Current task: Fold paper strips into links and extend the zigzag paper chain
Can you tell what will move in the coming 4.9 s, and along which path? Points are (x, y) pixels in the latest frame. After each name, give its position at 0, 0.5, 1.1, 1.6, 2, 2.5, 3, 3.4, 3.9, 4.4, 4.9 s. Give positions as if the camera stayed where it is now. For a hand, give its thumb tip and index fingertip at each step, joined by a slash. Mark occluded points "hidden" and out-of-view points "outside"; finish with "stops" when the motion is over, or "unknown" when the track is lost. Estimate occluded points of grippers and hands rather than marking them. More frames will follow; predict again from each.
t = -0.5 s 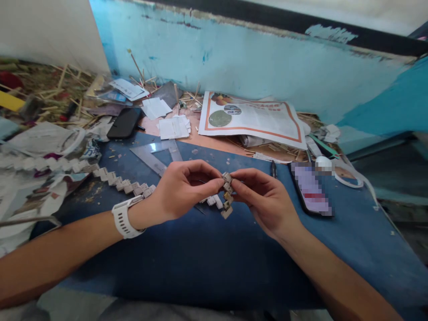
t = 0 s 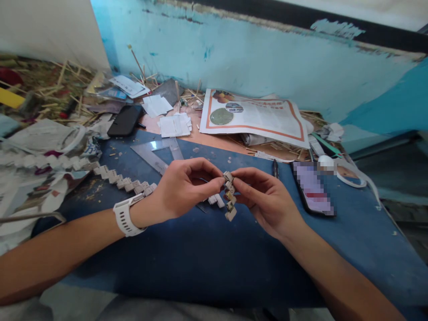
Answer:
short patterned zigzag paper chain: (230, 196) (226, 194) (227, 188) (225, 191) (228, 192) (225, 201) (229, 207) (236, 201) (230, 181) (240, 188) (236, 186)
left hand: (227, 182)/(222, 181) (227, 184)/(223, 182) (227, 179)/(218, 178) (230, 181)/(218, 179) (231, 182)/(225, 175) (231, 188)/(228, 181) (228, 190)/(237, 189) (226, 190)/(233, 190) (227, 192)/(233, 177) (228, 185)/(220, 183) (235, 188)/(209, 180)
right hand: (232, 181)/(228, 176) (227, 182)/(228, 179) (235, 182)/(231, 177) (233, 187)/(230, 177) (235, 184)/(235, 171) (230, 196)/(229, 185) (233, 195)/(241, 178) (231, 191)/(236, 185) (228, 185)/(231, 180) (228, 187)/(223, 188) (226, 189)/(223, 185)

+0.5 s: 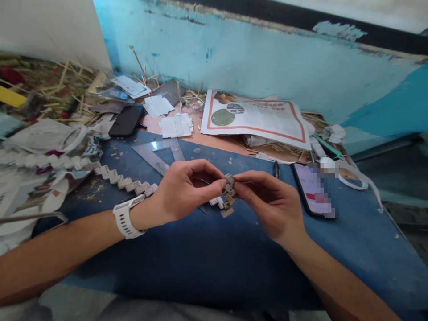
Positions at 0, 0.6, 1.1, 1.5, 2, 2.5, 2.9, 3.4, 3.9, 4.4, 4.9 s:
short patterned zigzag paper chain: (228, 195) (229, 190) (227, 193) (230, 193) (226, 202) (231, 209) (237, 203) (231, 182) (242, 190) (238, 187) (248, 181)
left hand: (229, 185)/(224, 184) (228, 180)/(219, 179) (232, 183)/(219, 180) (233, 184)/(226, 176) (233, 190)/(229, 182) (229, 191)/(239, 190) (228, 191)/(234, 192) (229, 193)/(235, 178) (230, 186)/(222, 185) (237, 190)/(210, 182) (234, 187)/(212, 177)
right hand: (229, 183)/(230, 180) (236, 183)/(232, 178) (234, 188)/(232, 179) (237, 185)/(236, 173) (232, 198)/(230, 186) (234, 197)/(242, 179) (233, 192)/(237, 187) (230, 186)/(232, 181) (229, 188)/(224, 189) (228, 190)/(225, 186) (228, 189)/(237, 162)

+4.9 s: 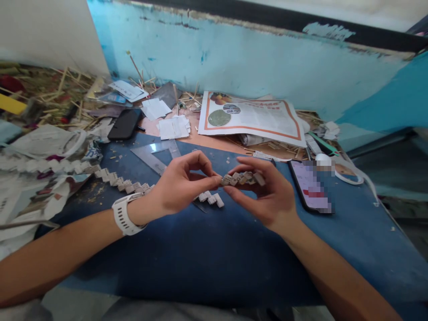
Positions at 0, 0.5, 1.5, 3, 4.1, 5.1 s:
short patterned zigzag paper chain: (243, 178) (248, 184) (243, 181) (224, 172) stops
left hand: (230, 184)/(208, 176) (232, 189)/(212, 180) (224, 186)/(203, 176) (214, 176)/(220, 171) (215, 179)/(221, 173) (218, 179)/(219, 173)
right hand: (225, 187)/(232, 161) (221, 193)/(226, 183) (221, 186)/(225, 181) (226, 175)/(223, 168) (223, 180)/(222, 170) (221, 179)/(224, 174)

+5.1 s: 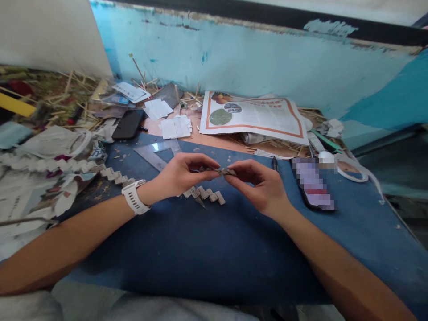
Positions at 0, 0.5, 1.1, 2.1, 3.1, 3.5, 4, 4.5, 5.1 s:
short patterned zigzag paper chain: (223, 171) (223, 166) (220, 167) (218, 169) (218, 168) (226, 163) (230, 158) (223, 168) (225, 163)
left hand: (220, 177)/(220, 171) (219, 169)/(215, 164) (215, 166)/(211, 165) (210, 167)/(210, 168) (206, 164)/(211, 164) (200, 198)/(196, 192) (203, 181)/(205, 184) (216, 169)/(216, 169) (188, 146)/(191, 139)
right hand: (222, 177)/(225, 172) (226, 169)/(227, 165) (226, 170)/(228, 166) (224, 172)/(225, 169) (225, 171)/(226, 168) (233, 165)/(233, 163) (229, 167)/(237, 164) (227, 171)/(232, 169) (238, 159)/(236, 153)

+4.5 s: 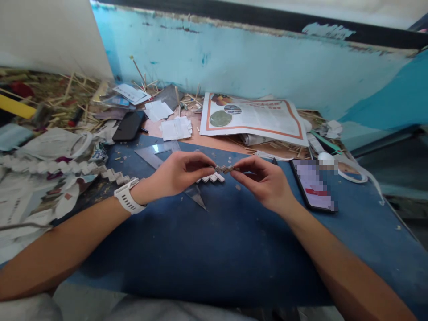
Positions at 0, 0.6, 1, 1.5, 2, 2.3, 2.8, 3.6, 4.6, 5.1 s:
small printed paper strip: hidden hidden (178, 128) (175, 128) (179, 126) (204, 145) (208, 162) (207, 170) (214, 158) (224, 168)
left hand: (216, 171)/(216, 170) (189, 148)/(192, 140) (182, 143)/(184, 140) (177, 143)/(181, 141) (180, 137)/(186, 128) (198, 150)/(199, 150) (201, 164)/(208, 165) (201, 179)/(200, 175) (208, 163)/(211, 135) (205, 166)/(215, 169)
right hand: (227, 172)/(232, 170) (239, 161)/(236, 155) (243, 158)/(239, 152) (243, 157)/(238, 152) (243, 156)/(239, 152) (239, 158)/(237, 153) (219, 180)/(215, 179) (219, 184)/(214, 173) (225, 171)/(226, 158) (236, 166)/(231, 170)

